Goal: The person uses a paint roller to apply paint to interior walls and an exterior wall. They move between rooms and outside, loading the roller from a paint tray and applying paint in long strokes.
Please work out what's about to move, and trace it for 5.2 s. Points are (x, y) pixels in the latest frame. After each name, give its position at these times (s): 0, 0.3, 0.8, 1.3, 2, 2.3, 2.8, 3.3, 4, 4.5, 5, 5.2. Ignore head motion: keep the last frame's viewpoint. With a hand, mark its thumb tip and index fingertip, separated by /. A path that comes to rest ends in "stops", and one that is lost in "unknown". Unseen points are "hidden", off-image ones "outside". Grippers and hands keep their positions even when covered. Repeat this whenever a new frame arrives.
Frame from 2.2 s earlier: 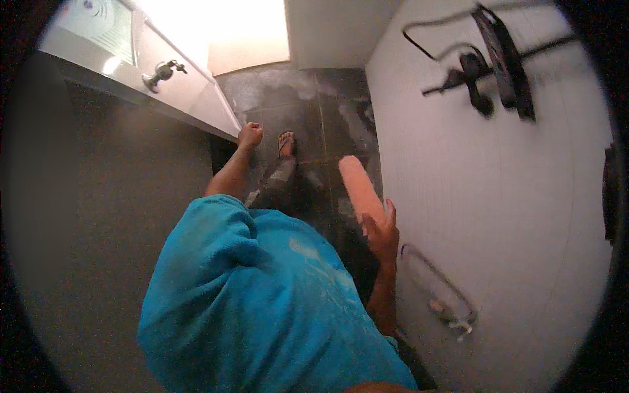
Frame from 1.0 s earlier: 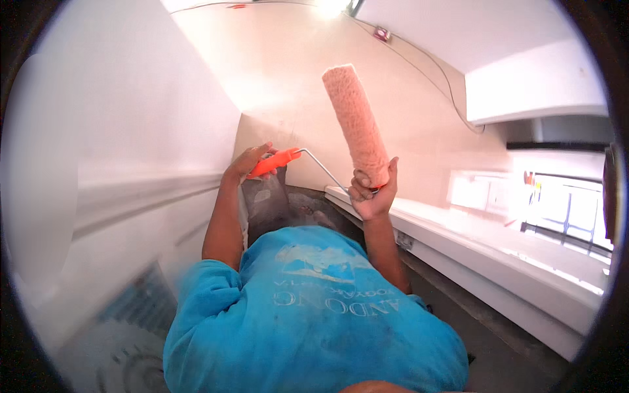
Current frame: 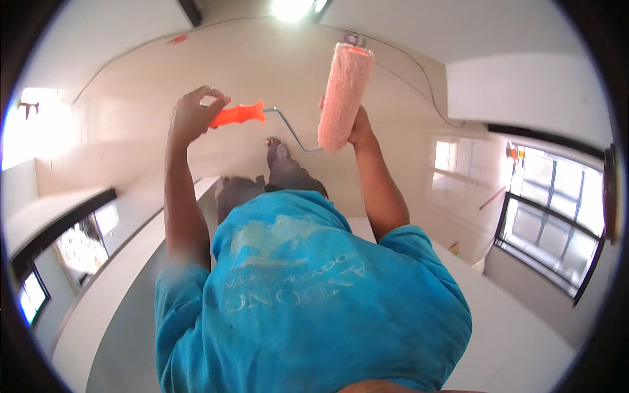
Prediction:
pink paint roller with orange handle: (345, 96) (257, 20) outside (81, 34) (42, 80) (40, 90) (48, 83) (60, 52) hidden hidden hidden hidden
left hand: (226, 94)/(221, 100) (186, 84)/(192, 97) (133, 65)/(142, 69) (66, 84)/(73, 85) (37, 119)/(42, 119) (35, 127)/(39, 129) (44, 123)/(49, 123) (51, 94)/(54, 98) unknown
right hand: (340, 99)/(331, 94) (293, 37)/(269, 44) outside (101, 20)/(97, 26) (53, 66)/(51, 72) (50, 76)/(49, 80) (59, 66)/(60, 69) (68, 44)/(70, 45) unknown

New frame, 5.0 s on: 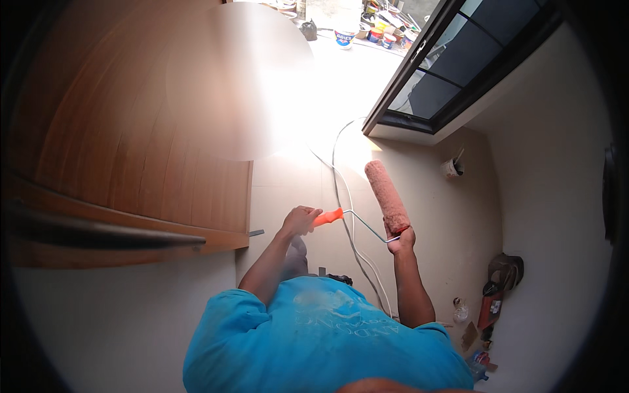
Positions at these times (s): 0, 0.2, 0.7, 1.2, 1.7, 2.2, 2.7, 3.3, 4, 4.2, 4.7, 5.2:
pink paint roller with orange handle: (387, 197) (406, 164) (387, 56) (351, 5) outside outside outside outside outside outside outside outside
left hand: (321, 212)/(318, 223) (341, 161)/(335, 174) (336, 52)/(333, 61) (308, 8)/(305, 15) outside outside outside (200, 18)/(200, 20) outside outside outside outside
right hand: (404, 223)/(398, 214) (421, 194)/(413, 186) (403, 79)/(397, 77) (368, 22)/(365, 22) outside outside outside outside outside outside outside outside

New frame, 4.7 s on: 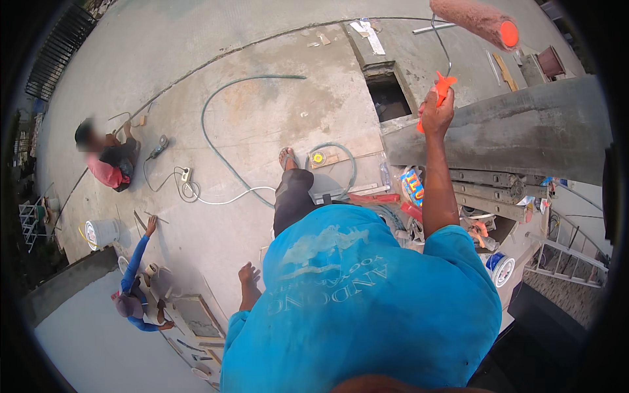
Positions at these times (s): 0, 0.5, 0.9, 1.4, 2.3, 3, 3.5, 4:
pink paint roller with orange handle: (475, 20) (517, 52) (414, 80) (484, 71) (453, 74) (351, 18) outside outside
left hand: (242, 256)/(243, 258) (197, 86)/(196, 87) (216, 112)/(216, 118) (299, 2)/(296, 5) (413, 4)/(410, 4) (444, 15)/(445, 17) (433, 18)/(435, 21) outside/(428, 0)
right hand: (438, 92)/(439, 91) (439, 35)/(442, 38) (390, 97)/(390, 102) (446, 56)/(447, 60) (432, 63)/(428, 69) (353, 7)/(351, 6) outside outside

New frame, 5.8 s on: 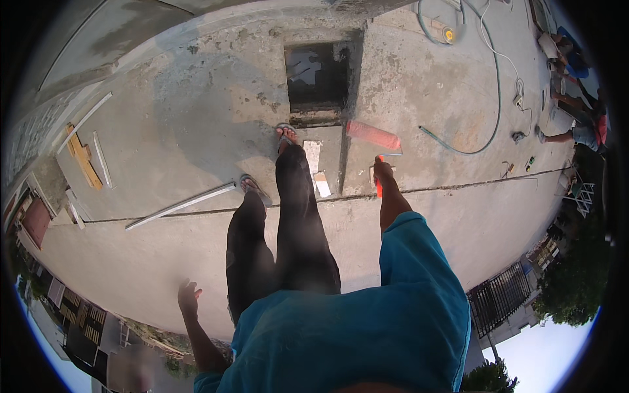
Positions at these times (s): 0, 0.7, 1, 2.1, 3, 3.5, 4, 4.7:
pink paint roller with orange handle: (374, 136) hidden hidden hidden hidden (342, 92) hidden (377, 49)
left hand: (193, 286)/(190, 281) (198, 247)/(195, 238) (199, 258)/(197, 252) (199, 247)/(198, 242) (197, 228)/(196, 222) (199, 240)/(198, 235) (194, 217)/(195, 211) (192, 233)/(195, 231)

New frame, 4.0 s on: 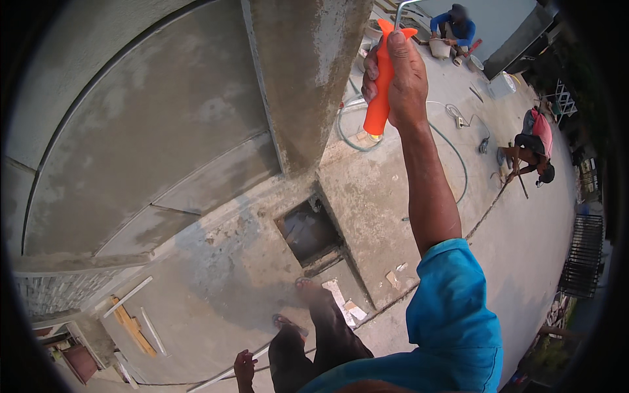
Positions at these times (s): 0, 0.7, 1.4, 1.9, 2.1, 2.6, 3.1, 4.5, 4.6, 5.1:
pink paint roller with orange handle: (385, 59) (332, 195) (343, 219) (382, 99) (374, 195) (358, 278) outside (334, 77) (343, 189) hidden
left hand: (248, 354)/(248, 351) (249, 367)/(250, 366) (257, 373)/(258, 371) (249, 360)/(246, 357) (248, 355)/(246, 351) (255, 381)/(252, 377) (246, 350)/(244, 346) (248, 350)/(245, 344) (244, 351)/(242, 347) (236, 315)/(238, 314)
right hand: (400, 34)/(376, 53) (359, 236)/(360, 241) (356, 232)/(362, 246) (381, 120)/(364, 118) outside (366, 299)/(367, 309) outside (358, 142)/(364, 142) (357, 215)/(364, 227) outside

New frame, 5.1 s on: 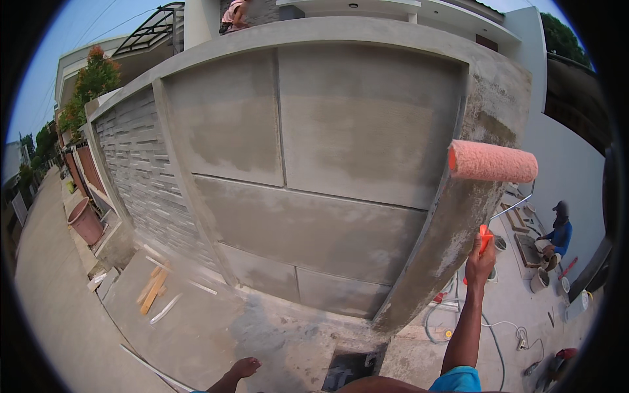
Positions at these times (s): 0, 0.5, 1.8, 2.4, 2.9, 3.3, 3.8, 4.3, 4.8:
pink paint roller with orange handle: (492, 162) (403, 287) (406, 337) (474, 215) (474, 243) (499, 179) (477, 242) (466, 246) (479, 204)
left hand: (260, 363)/(259, 365) (218, 392)/(216, 391) (247, 392)/(240, 392) (246, 384)/(244, 384) (240, 381)/(238, 382) (241, 386)/(240, 377) outside/(228, 389) (232, 376)/(230, 377) (235, 378)/(234, 376)
right hand: (479, 235)/(484, 229) (401, 327)/(406, 328) (402, 367)/(407, 367) (455, 263)/(460, 264) (450, 304)/(450, 301) (476, 232)/(481, 230) (454, 297)/(451, 297) (450, 287)/(452, 291) (469, 264)/(466, 262)

